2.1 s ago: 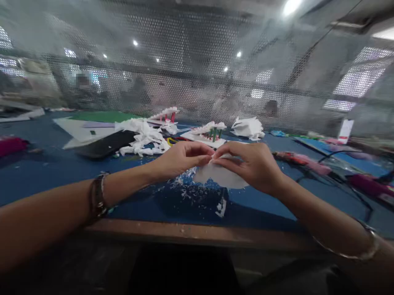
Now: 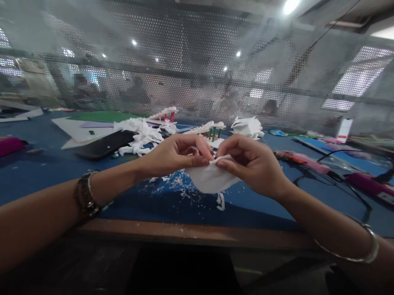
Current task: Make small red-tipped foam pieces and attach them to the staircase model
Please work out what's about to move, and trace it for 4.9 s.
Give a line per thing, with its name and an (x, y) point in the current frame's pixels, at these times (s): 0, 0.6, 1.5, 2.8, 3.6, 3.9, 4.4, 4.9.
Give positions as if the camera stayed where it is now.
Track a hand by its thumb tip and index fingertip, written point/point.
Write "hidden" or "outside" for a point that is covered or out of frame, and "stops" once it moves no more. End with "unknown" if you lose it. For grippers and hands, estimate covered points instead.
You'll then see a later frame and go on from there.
white tissue paper piece: (212, 175) (209, 175) (215, 161) (213, 166) (215, 169) (215, 171) (217, 172) (211, 171)
left hand: (214, 164)/(209, 163) (215, 159)/(210, 161) (212, 154)/(226, 154) (212, 153)/(215, 155) (212, 154)/(212, 158) (211, 155)/(212, 158) (212, 155)/(210, 159) (210, 154)/(209, 157)
right hand: (214, 163)/(220, 160) (216, 162)/(218, 161) (218, 158)/(219, 160) (217, 156)/(212, 152) (216, 158)/(209, 154) (216, 157)/(214, 155) (217, 156)/(212, 156) (218, 158)/(210, 154)

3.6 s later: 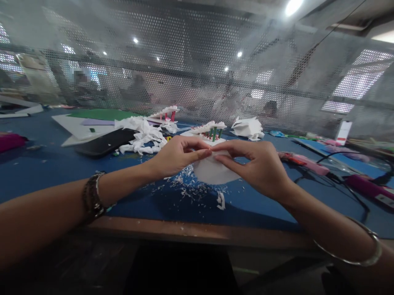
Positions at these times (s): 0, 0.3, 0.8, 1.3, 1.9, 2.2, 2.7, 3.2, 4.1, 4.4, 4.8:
white tissue paper piece: (215, 169) (216, 170) (218, 172) (212, 170) (216, 169) (215, 169) (215, 167) (212, 166) (213, 149) (216, 145) (216, 162)
right hand: (217, 157)/(210, 153) (217, 157)/(214, 155) (218, 155)/(213, 155) (219, 158)/(210, 154) (216, 153)/(215, 154) (217, 152)/(216, 153) (218, 151)/(220, 150) (218, 152)/(221, 152) (218, 159)/(217, 163) (218, 158)/(218, 162) (220, 160)/(223, 153)

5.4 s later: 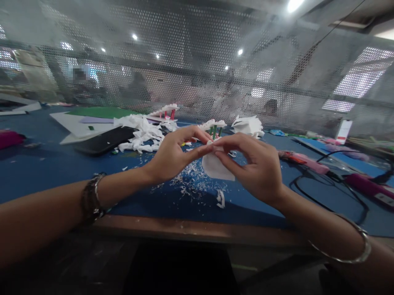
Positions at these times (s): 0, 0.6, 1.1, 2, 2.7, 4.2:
white tissue paper piece: (217, 165) (224, 171) (227, 172) (218, 172) (223, 171) (220, 165)
left hand: (215, 148)/(208, 147) (219, 152)/(213, 151) (218, 151)/(213, 146) (213, 160)/(209, 159) (220, 164)/(215, 158) (211, 151)/(213, 151)
right hand: (219, 151)/(212, 148) (221, 153)/(211, 155) (225, 147)/(217, 147) (216, 158)/(215, 158) (219, 152)/(225, 159) (219, 154)/(220, 156)

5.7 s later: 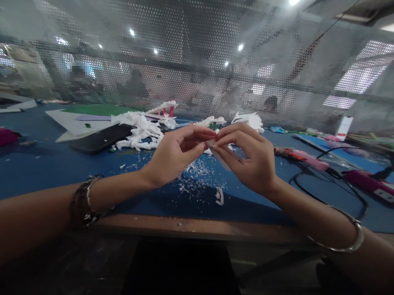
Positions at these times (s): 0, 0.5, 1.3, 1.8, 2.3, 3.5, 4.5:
white tissue paper piece: (212, 147) (219, 163) (210, 158) (211, 161) (204, 162) (207, 162) (208, 164)
left hand: (209, 145)/(218, 135) (215, 151)/(212, 134) (215, 145)/(212, 141) (214, 146)/(214, 143) (213, 146)/(213, 130) (213, 148)/(213, 145) (210, 145)/(207, 144)
right hand: (217, 147)/(217, 152) (219, 146)/(220, 150) (215, 145)/(218, 146) (214, 145)/(215, 147) (214, 145)/(216, 147) (217, 149)/(216, 153) (212, 155)/(205, 149)

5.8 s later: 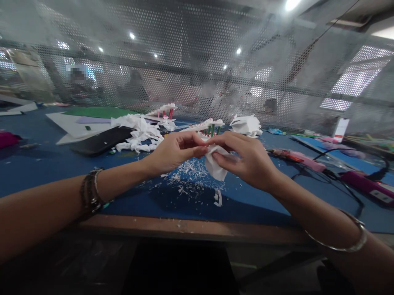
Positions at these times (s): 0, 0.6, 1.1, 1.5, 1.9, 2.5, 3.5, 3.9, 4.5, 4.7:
white tissue paper piece: (217, 165) (221, 169) (221, 171) (217, 168) (213, 161) (210, 155) (216, 154) (212, 165) (211, 168) (212, 169)
left hand: (211, 153)/(207, 151) (213, 152)/(208, 152) (214, 151)/(212, 150) (215, 154)/(213, 149) (210, 148)/(213, 145) (209, 145)/(208, 145) (214, 154)/(206, 164) (207, 144)/(209, 150) (212, 157)/(208, 149) (211, 156)/(209, 150)
right hand: (214, 154)/(207, 152) (210, 155)/(211, 155) (214, 151)/(221, 155) (214, 149)/(218, 151) (214, 148)/(218, 148) (213, 151)/(215, 151) (221, 139)/(218, 134) (214, 149)/(210, 147) (210, 154)/(211, 146) (211, 154)/(212, 143)

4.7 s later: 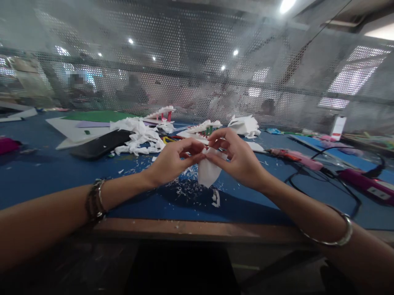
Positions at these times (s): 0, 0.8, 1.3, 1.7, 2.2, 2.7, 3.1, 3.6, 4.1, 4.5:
white tissue paper piece: (209, 170) (214, 169) (212, 171) (213, 174) (215, 170) (211, 167) (206, 163) (206, 162) (204, 163) (203, 164)
right hand: (208, 155)/(208, 144) (209, 148)/(213, 152) (210, 160)/(203, 156) (211, 159)/(208, 160) (208, 156)/(210, 158) (207, 152)/(212, 154) (207, 154)/(211, 155) (207, 155)/(212, 156) (210, 152)/(209, 152) (213, 152)/(208, 153)

